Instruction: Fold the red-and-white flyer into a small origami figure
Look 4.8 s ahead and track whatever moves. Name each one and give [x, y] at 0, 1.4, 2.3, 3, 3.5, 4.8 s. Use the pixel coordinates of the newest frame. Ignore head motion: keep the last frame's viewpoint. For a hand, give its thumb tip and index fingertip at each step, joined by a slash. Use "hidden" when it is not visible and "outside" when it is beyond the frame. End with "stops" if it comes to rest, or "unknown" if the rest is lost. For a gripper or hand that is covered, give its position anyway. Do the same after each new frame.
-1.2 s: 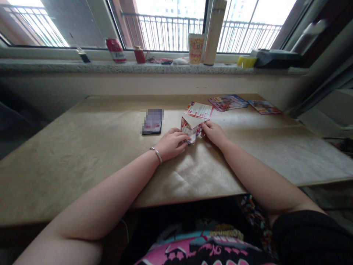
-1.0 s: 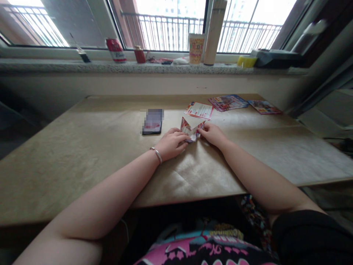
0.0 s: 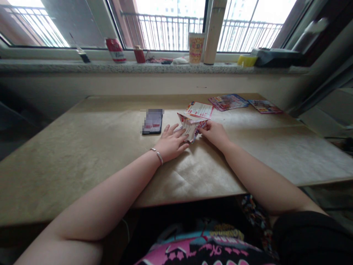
folded red-and-white flyer: [192, 127] [193, 131] [191, 134] [189, 134] [189, 135] [183, 132]
left hand: [188, 145]/[189, 138] [190, 150]/[194, 141] [191, 148]/[189, 143] [186, 146]/[188, 120] [189, 146]/[189, 118] [188, 137]/[183, 134]
right hand: [198, 129]/[202, 131] [196, 132]/[200, 135] [196, 134]/[198, 134] [195, 132]/[194, 132] [195, 132]/[193, 132] [192, 133]/[189, 133]

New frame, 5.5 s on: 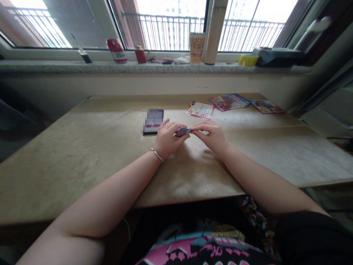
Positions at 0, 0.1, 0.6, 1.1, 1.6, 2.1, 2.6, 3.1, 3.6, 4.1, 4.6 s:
left hand: [189, 135]/[186, 129] [188, 133]/[186, 128] [185, 130]/[183, 131] [185, 131]/[184, 132] [187, 133]/[186, 134] stops

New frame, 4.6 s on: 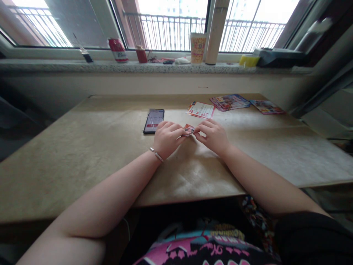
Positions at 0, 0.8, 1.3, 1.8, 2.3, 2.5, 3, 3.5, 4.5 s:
folded red-and-white flyer: [189, 130] [187, 127] [190, 121] [190, 123] [189, 124] [188, 124] [190, 124] [190, 126] [191, 128]
left hand: [188, 135]/[185, 136] [186, 133]/[181, 114] [188, 136]/[169, 111] [188, 134]/[172, 114] [189, 136]/[174, 116] [187, 134]/[180, 121] [179, 131]/[180, 128] [180, 130]/[181, 129] [183, 131]/[183, 124]
right hand: [195, 133]/[196, 134] [199, 128]/[199, 129] [197, 127]/[198, 126] [192, 135]/[192, 133] [191, 133]/[192, 134] [194, 130]/[192, 129] [199, 129]/[198, 128] [199, 129]/[200, 131] [198, 131]/[197, 125]

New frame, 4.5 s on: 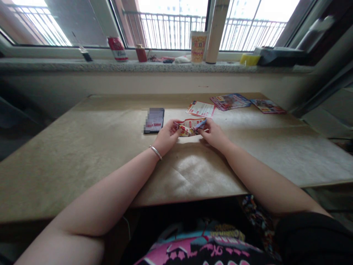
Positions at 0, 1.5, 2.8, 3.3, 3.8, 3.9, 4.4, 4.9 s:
left hand: [183, 130]/[183, 124] [181, 139]/[184, 128] [192, 134]/[188, 129] [191, 134]/[188, 130] [190, 137]/[189, 132] [189, 137]/[188, 129] [190, 132]/[188, 133] [191, 137]/[190, 135]
right hand: [199, 131]/[197, 124] [196, 132]/[194, 132] [190, 130]/[193, 131] [191, 132]/[193, 131] [188, 136]/[188, 131] [188, 136]/[188, 132] [191, 130]/[191, 130] [189, 136]/[187, 135]

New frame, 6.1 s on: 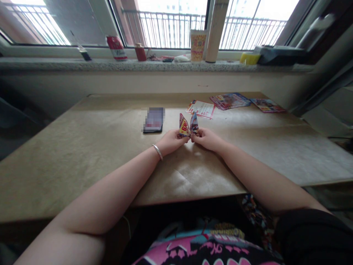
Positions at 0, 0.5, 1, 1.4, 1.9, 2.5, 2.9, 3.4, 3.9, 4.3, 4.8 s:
folded red-and-white flyer: [189, 127] [189, 127] [190, 123] [188, 125] [188, 127] [188, 126] [189, 129] [190, 131] [190, 131] [190, 131] [193, 134]
left hand: [190, 139]/[190, 139] [190, 135]/[188, 138] [189, 131]/[188, 131] [190, 134]/[188, 135] [191, 138]/[188, 138] [188, 129]/[187, 132] [189, 130]/[186, 128] [192, 132]/[188, 132] [192, 132]/[186, 131] [191, 130]/[185, 129] [192, 133]/[188, 132]
right hand: [188, 138]/[190, 139] [189, 135]/[190, 136] [190, 132]/[191, 131] [188, 133]/[190, 134] [189, 139]/[190, 139] [190, 134]/[191, 134] [193, 129]/[191, 126] [189, 134]/[190, 132] [191, 129]/[193, 129] [191, 130]/[194, 128] [191, 132]/[194, 131]

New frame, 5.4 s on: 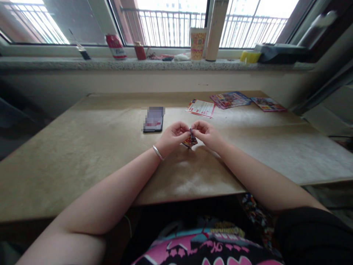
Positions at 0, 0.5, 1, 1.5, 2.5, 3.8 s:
left hand: [193, 134]/[187, 132] [192, 134]/[188, 132] [190, 130]/[187, 129] [188, 127]/[185, 127] [190, 131]/[185, 125] [188, 140]/[189, 136]
right hand: [190, 132]/[192, 131] [190, 133]/[192, 131] [191, 129]/[191, 128] [187, 135]/[188, 127] [187, 133]/[186, 125] [187, 141]/[190, 134]

